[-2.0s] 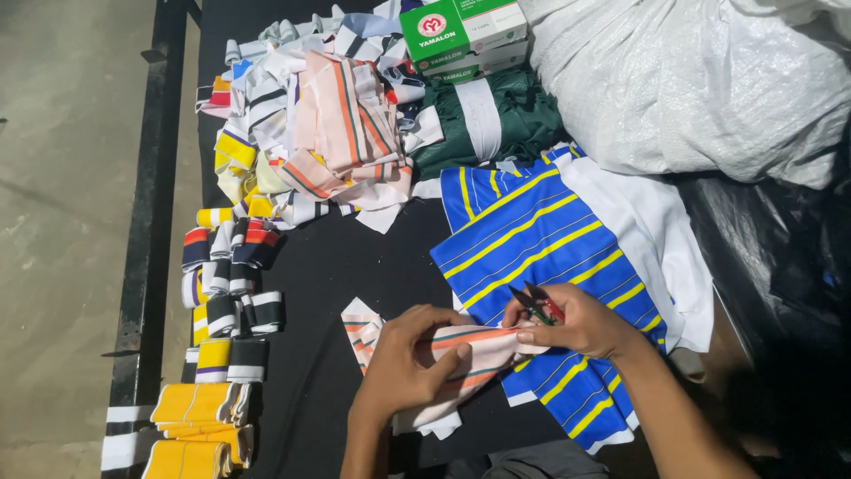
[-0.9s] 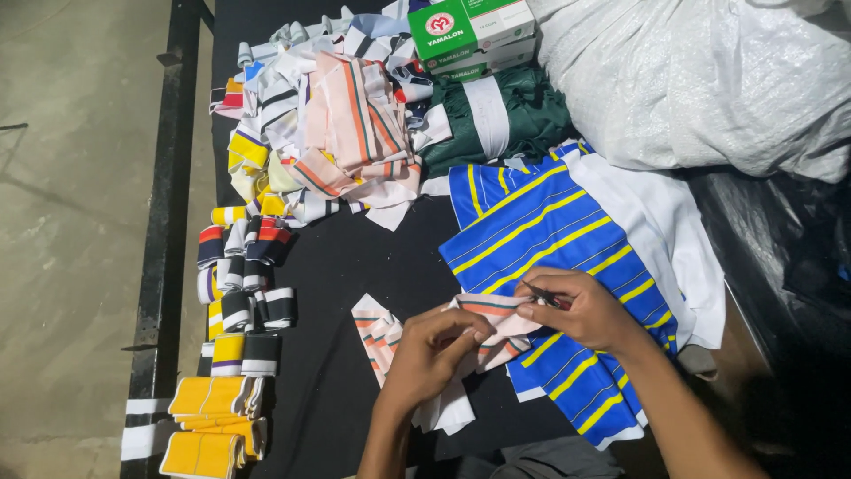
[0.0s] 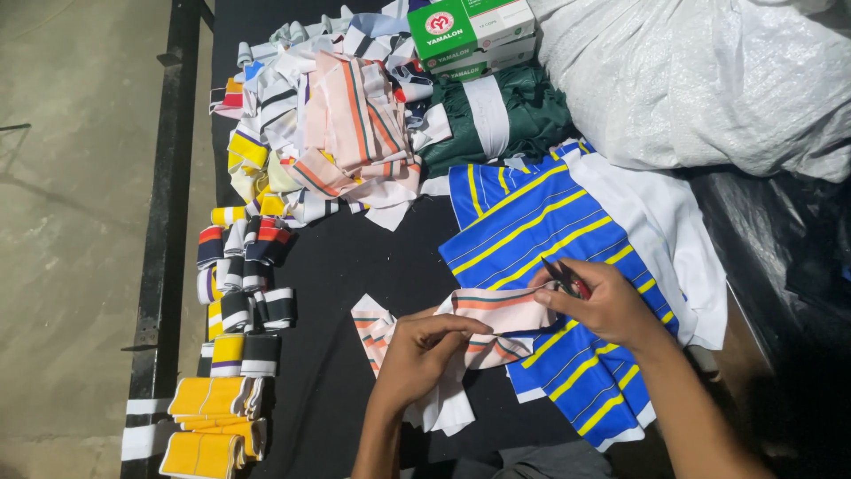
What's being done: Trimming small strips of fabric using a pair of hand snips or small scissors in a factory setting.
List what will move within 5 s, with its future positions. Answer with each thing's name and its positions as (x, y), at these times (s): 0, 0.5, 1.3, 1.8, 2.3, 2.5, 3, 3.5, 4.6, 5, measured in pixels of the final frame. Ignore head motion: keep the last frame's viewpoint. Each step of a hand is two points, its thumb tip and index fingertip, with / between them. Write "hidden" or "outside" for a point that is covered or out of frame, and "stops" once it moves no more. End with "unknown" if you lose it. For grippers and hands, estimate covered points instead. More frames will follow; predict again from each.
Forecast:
red-handled thread snips: (566, 279) (535, 320) (527, 322) stops
left hand: (464, 330)/(486, 331) (470, 320)/(484, 318) (492, 330)/(494, 314) (489, 327)/(493, 312) (484, 325)/(488, 308) (486, 325)/(489, 308) stops
right hand: (539, 293)/(535, 292) (523, 333)/(506, 321) (517, 332)/(505, 322) stops

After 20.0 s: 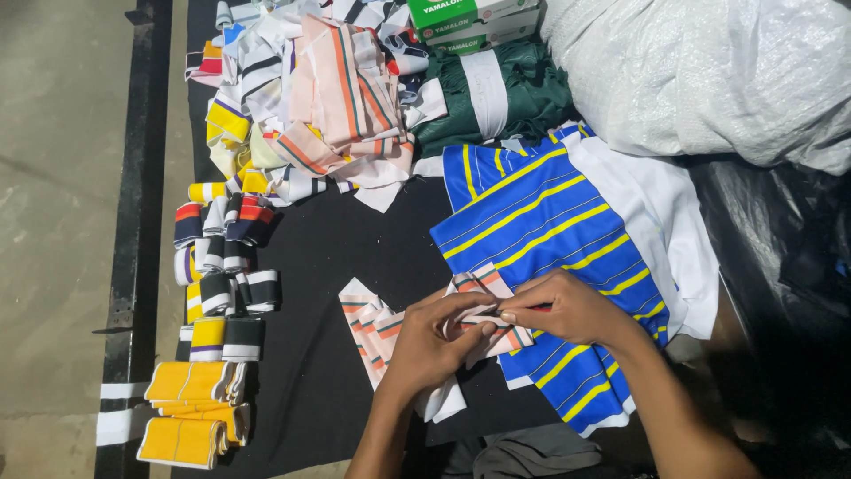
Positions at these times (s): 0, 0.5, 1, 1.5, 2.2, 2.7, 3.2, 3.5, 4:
red-handled thread snips: (519, 309) (518, 309) (518, 309) (519, 308) (517, 309) (517, 308) (516, 309) (518, 309) (529, 285)
left hand: (493, 325)/(497, 301) (494, 325)/(496, 300) (495, 325)/(498, 301) (492, 322)/(493, 297) (493, 324)/(496, 299) (495, 326)/(498, 299) (496, 325)/(497, 298) (493, 323)/(496, 298) (447, 313)/(451, 253)
right hand: (503, 319)/(492, 315) (503, 319)/(494, 316) (502, 317)/(494, 323) (504, 316)/(493, 314) (502, 317)/(494, 322) (502, 316)/(492, 322) (500, 318)/(494, 328) (502, 316)/(494, 320) (527, 291)/(501, 285)

